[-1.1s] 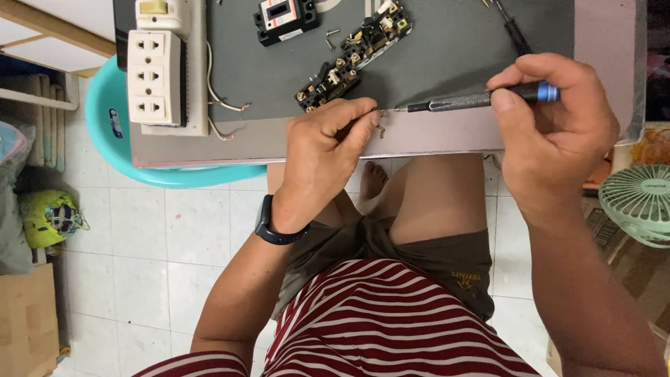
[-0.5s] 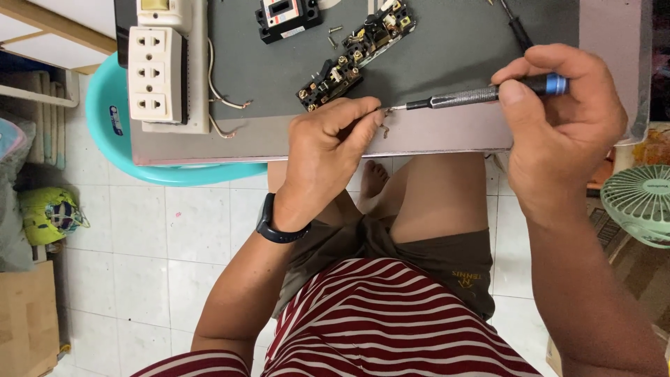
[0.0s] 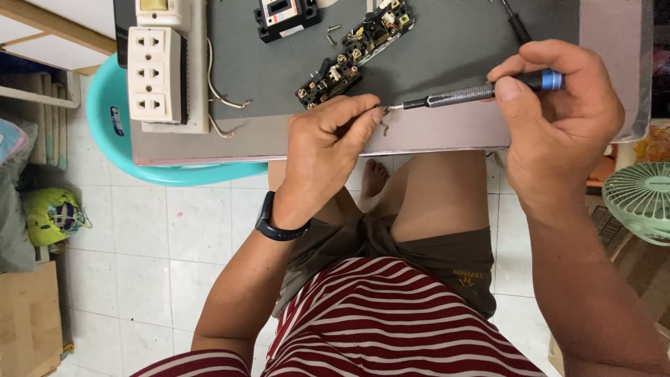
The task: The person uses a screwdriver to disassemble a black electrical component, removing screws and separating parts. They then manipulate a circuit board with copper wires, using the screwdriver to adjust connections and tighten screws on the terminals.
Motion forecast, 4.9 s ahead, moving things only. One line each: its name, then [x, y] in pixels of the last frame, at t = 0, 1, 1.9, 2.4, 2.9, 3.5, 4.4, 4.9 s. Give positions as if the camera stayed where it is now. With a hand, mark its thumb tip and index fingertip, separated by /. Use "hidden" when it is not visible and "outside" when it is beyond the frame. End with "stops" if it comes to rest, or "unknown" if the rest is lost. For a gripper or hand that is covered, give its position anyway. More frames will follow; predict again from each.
precision screwdriver with blue cap: [476, 93] [477, 90] [483, 82] [463, 98] [445, 112] [449, 143] [448, 110] [459, 39]
small metal terminal with copper wire: [383, 117] [383, 115] [382, 112] [370, 115] [377, 114] [378, 111] [343, 113] [345, 104]
left hand: [376, 113]/[380, 104] [377, 110]/[380, 102] [377, 107]/[382, 100] [356, 112]/[362, 106] [357, 115]/[361, 105] [358, 114]/[365, 104] [330, 111]/[332, 102] [330, 90]/[336, 81]
right hand: [506, 81]/[526, 54] [510, 76]/[529, 51] [525, 61]/[536, 44] [404, 88]/[409, 89] [399, 90]/[387, 106] [377, 101]/[375, 108] [420, 61]/[397, 33] [447, 36]/[432, 5]

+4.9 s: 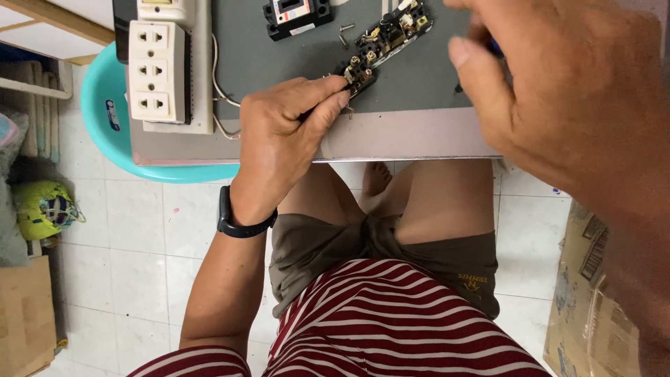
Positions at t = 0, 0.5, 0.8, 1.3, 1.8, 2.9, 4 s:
precision screwdriver with blue cap: [484, 47] [421, 51] [415, 54] [406, 58] hidden [417, 62] hidden
right hand: [471, 44]/[457, 11] [422, 15]/[424, 23] [397, 30]/[386, 15] [402, 25]/[404, 23] unknown

